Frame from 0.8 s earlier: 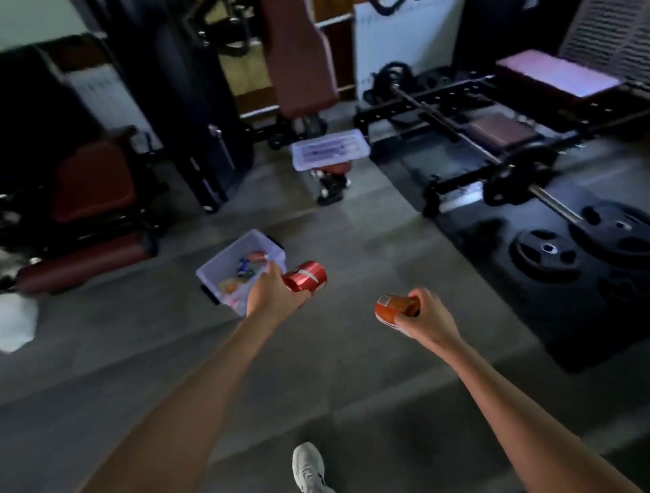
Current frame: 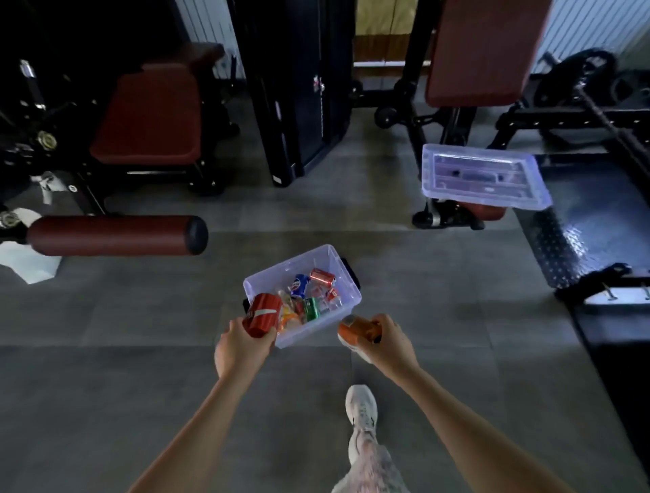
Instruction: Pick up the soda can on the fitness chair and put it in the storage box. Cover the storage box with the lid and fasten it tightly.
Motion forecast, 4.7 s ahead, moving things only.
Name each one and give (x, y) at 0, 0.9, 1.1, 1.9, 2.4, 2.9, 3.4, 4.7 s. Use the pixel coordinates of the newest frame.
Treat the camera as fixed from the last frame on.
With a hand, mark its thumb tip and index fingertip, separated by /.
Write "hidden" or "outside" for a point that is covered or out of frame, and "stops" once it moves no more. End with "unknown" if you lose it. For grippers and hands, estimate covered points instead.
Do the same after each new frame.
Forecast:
red soda can: (263, 314) (295, 288) (298, 293) (280, 289) stops
orange soda can: (359, 331) (327, 284) (325, 285) (335, 301) stops
clear plastic lid with black handle: (483, 177) (483, 177) (483, 177) (483, 177) (483, 177) (478, 177) (458, 174) (300, 282)
left hand: (276, 326)/(250, 325) (300, 282)/(286, 279) (301, 290)/(288, 282) (338, 202)/(335, 201) (414, 163)/(411, 161) (428, 186)/(422, 181) (395, 163)/(402, 166) (254, 291)/(249, 294)
right hand: (349, 330)/(367, 328) (314, 264)/(324, 271) (314, 275)/(322, 269) (368, 222)/(369, 224) (458, 190)/(465, 182) (472, 214)/(470, 196) (461, 190)/(446, 180) (347, 270)/(355, 270)

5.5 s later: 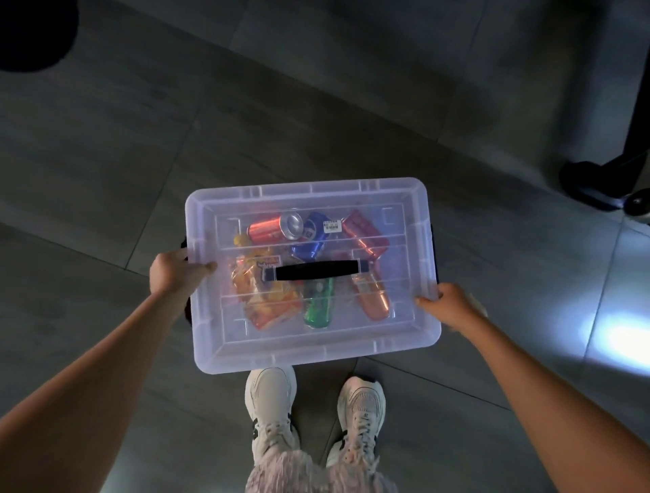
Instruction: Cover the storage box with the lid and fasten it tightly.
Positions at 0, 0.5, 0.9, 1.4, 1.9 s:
clear plastic lid with black handle: (314, 272) (314, 274) (314, 273) (321, 254) (374, 162)
clear plastic storage box: (314, 283) (314, 281) (314, 280) (321, 260) (371, 172)
left hand: (217, 264)/(204, 267) (203, 272)/(208, 281) (213, 273)/(188, 278) (205, 245)/(187, 245) (272, 123)/(272, 119)
right hand: (411, 296)/(429, 303) (418, 264)/(411, 260) (410, 268)/(419, 257) (432, 259)/(442, 255) (474, 193)/(485, 196)

